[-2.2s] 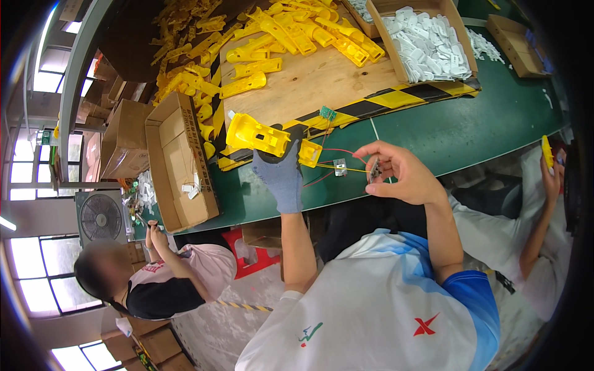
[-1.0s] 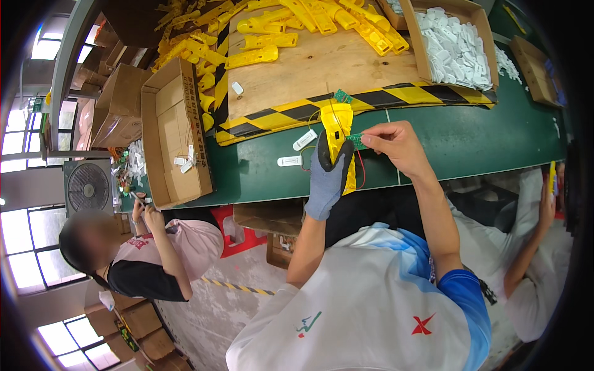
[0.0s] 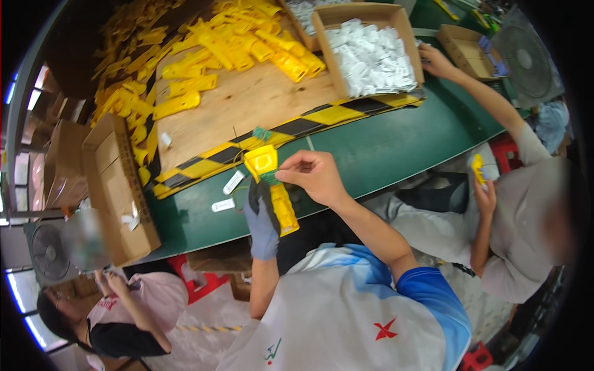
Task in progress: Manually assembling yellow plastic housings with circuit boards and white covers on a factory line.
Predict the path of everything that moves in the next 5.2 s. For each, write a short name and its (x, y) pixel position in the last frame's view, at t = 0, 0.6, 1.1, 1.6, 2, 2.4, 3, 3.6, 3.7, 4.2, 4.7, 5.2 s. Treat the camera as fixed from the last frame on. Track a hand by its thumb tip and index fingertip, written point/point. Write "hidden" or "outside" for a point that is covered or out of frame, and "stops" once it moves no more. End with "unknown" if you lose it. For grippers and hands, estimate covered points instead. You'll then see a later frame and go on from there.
yellow plastic housing: (272, 188) (276, 189) (287, 185) (287, 185) (288, 187) (289, 187) (292, 186) stops
green circuit board with wires: (269, 178) (274, 175) (284, 173) (285, 174) (286, 176) (286, 176) (290, 176) stops
small white plastic cover: hidden (397, 73) (302, 174) (308, 175) (308, 178) (308, 175) (310, 177) (308, 174) (307, 174) (309, 176) (307, 173) (301, 173)
left hand: (262, 184)/(268, 176) (270, 175)/(287, 174) (284, 181)/(285, 170) (283, 180)/(286, 172) (285, 185)/(285, 175) (285, 184)/(285, 172) (289, 186)/(288, 174) (286, 185)/(284, 173) (286, 185)/(284, 173) (285, 184)/(290, 174) (286, 181)/(292, 175) (289, 184)/(296, 176)
right hand: (284, 170)/(285, 167) (383, 68)/(388, 66) (305, 179)/(307, 174) (301, 178)/(303, 174) (300, 180)/(305, 178) (302, 177)/(306, 178) (302, 181)/(304, 178) (301, 179)/(304, 180) (301, 180)/(304, 180) (302, 181)/(305, 180) (300, 179)/(304, 177) (294, 180)/(301, 174)

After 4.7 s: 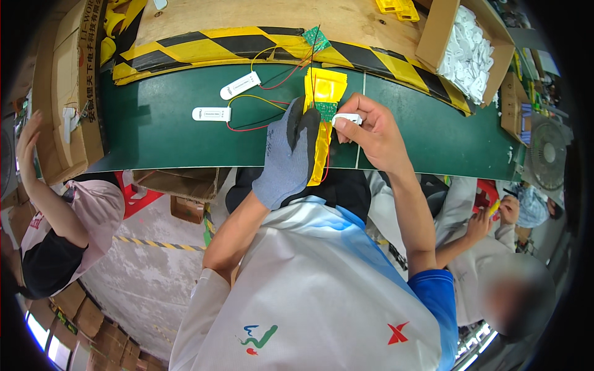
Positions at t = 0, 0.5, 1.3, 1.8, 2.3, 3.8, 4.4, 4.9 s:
yellow plastic housing: (322, 126) (326, 125) (323, 126) (326, 126) (329, 122) (367, 156) (517, 224) (517, 224)
green circuit board with wires: (326, 111) (328, 111) (328, 108) (330, 112) (333, 115) (372, 157) (487, 161) hidden
small white plastic cover: (347, 120) (346, 118) (365, 122) (342, 112) (346, 116) hidden hidden hidden
green circuit board with wired white battery: (232, 114) (232, 114) (232, 114) (232, 114) (232, 114) (232, 114) (282, 136) (341, 153)
left hand: (315, 117)/(320, 111) (315, 121)/(322, 113) (314, 109)/(308, 79) (323, 119)/(315, 82) (329, 126)/(327, 98) (334, 176)/(331, 122) (242, 158)/(238, 141) (316, 171)/(333, 149)
right hand: (336, 123)/(340, 122) (335, 122)/(343, 118) (363, 119)/(361, 119) (337, 124)/(338, 108) (340, 131)/(343, 100) (363, 174)/(378, 123) (405, 147)/(433, 125) (330, 169)/(335, 154)

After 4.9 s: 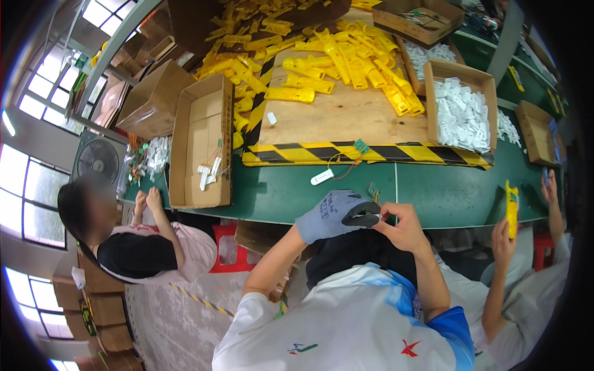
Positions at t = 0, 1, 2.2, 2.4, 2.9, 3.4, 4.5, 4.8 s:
yellow plastic housing: (290, 94) (308, 131) (317, 167) (305, 157) (290, 144) (266, 141) (332, 186) (334, 184)
green circuit board with wired white battery: (373, 206) (356, 160) (355, 197) (353, 194) (359, 199) (385, 189) (358, 184) (358, 178)
left hand: (364, 224)/(372, 208) (301, 109)/(299, 107) (308, 153)/(298, 131) (293, 139)/(277, 117) (264, 121)/(253, 95) (240, 127)/(238, 108) (342, 182)/(332, 170) (343, 176)/(332, 164)
right hand: (374, 225)/(377, 215) (364, 168)/(362, 161) (348, 195)/(338, 178) (357, 195)/(350, 182) (356, 216)/(353, 185) (365, 199)/(378, 179) (367, 172)/(365, 181) (363, 184)/(362, 178)

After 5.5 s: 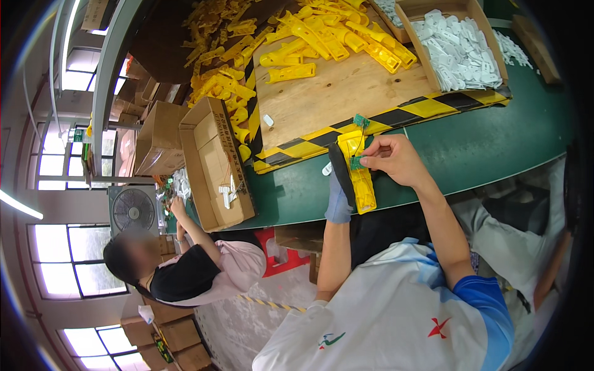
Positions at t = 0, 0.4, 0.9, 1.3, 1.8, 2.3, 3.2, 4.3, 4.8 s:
yellow plastic housing: (357, 171) (358, 171) (364, 160) (365, 163) (365, 163) (369, 164) (369, 165) (354, 173) (357, 172)
green circuit board with wired white battery: (357, 162) (358, 161) (366, 147) (367, 146) (363, 151) (370, 153) (364, 153) (348, 162) (350, 161)
left hand: (341, 149)/(358, 146) (341, 148)/(360, 149) (349, 151)/(355, 137) (353, 159)/(360, 149) (351, 159)/(359, 149) (360, 158)/(364, 151) (359, 159)/(361, 154) (343, 165)/(336, 150) (347, 164)/(338, 148)
right hand: (364, 163)/(366, 159) (364, 160)/(366, 156) (371, 147)/(373, 144) (372, 148)/(376, 145) (370, 150)/(372, 147) (373, 150)/(377, 147) (370, 149)/(368, 147) (447, 74)/(451, 52) (443, 54)/(451, 47)

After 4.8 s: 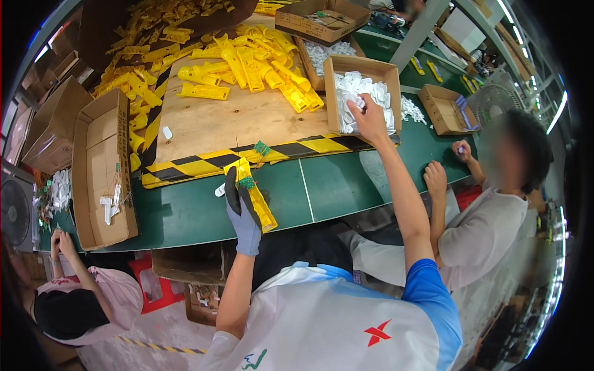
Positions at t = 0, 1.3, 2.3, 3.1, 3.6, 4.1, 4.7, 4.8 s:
yellow plastic housing: (251, 195) (274, 188) (282, 178) (283, 179) (286, 182) (305, 179) (417, 148) (458, 183)
green circuit board with wired white battery: (246, 184) (273, 185) (292, 180) (292, 178) (290, 180) (301, 184) hidden hidden
small white plastic cover: hidden (309, 169) (300, 179) (298, 178) (294, 180) hidden hidden hidden
handful of white plastic covers: (358, 104) (344, 160) stops
left hand: (243, 186)/(234, 171) (273, 192)/(262, 177) (288, 191)/(283, 170) (292, 187)/(286, 172) (289, 191)/(285, 177) (299, 199)/(284, 181) (229, 211)/(219, 197) (232, 215)/(225, 201)
right hand: (348, 105)/(356, 101) (315, 170)/(311, 158) (303, 188)/(300, 179) (300, 190)/(294, 171) (300, 189)/(294, 174) (304, 206)/(308, 169) (411, 152)/(426, 140) (384, 153)/(397, 136)

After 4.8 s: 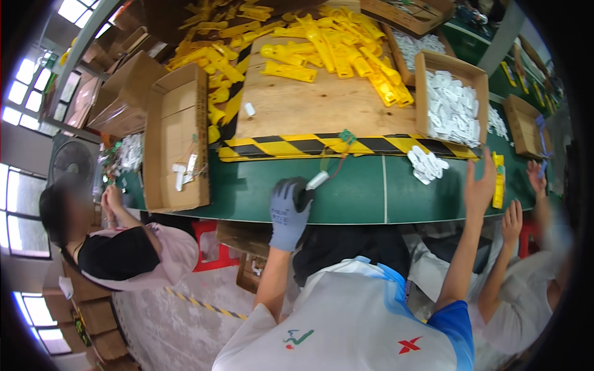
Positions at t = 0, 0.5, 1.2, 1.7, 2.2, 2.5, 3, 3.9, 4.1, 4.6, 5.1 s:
green circuit board with wired white battery: (345, 138) (386, 202) (366, 204) (363, 200) (385, 237) (379, 242) (379, 216) (375, 186) (376, 186) (377, 183) (368, 140)
yellow plastic housing: (290, 71) (290, 71) (322, 161) (317, 188) (340, 213) (335, 218) (345, 197) (331, 135) (313, 128) (286, 133) (355, 140)
left hand: (310, 198)/(305, 185) (317, 109)/(306, 94) (337, 181)/(348, 158) (332, 206)/(354, 189) (351, 235)/(372, 221) (344, 238)/(366, 227) (356, 218)/(371, 201) (352, 145)/(352, 135) (333, 135)/(331, 123) (308, 141)/(297, 127) (360, 137)/(358, 128)
right hand: (467, 165)/(483, 149) (376, 202)/(363, 198) (375, 199)/(370, 193) (368, 207)/(371, 203) (370, 252)/(378, 210) (367, 250)/(367, 211) (367, 214)/(366, 187) (372, 191)/(367, 178) (365, 204)/(364, 181) (373, 185)/(376, 169) (371, 127)/(372, 134)

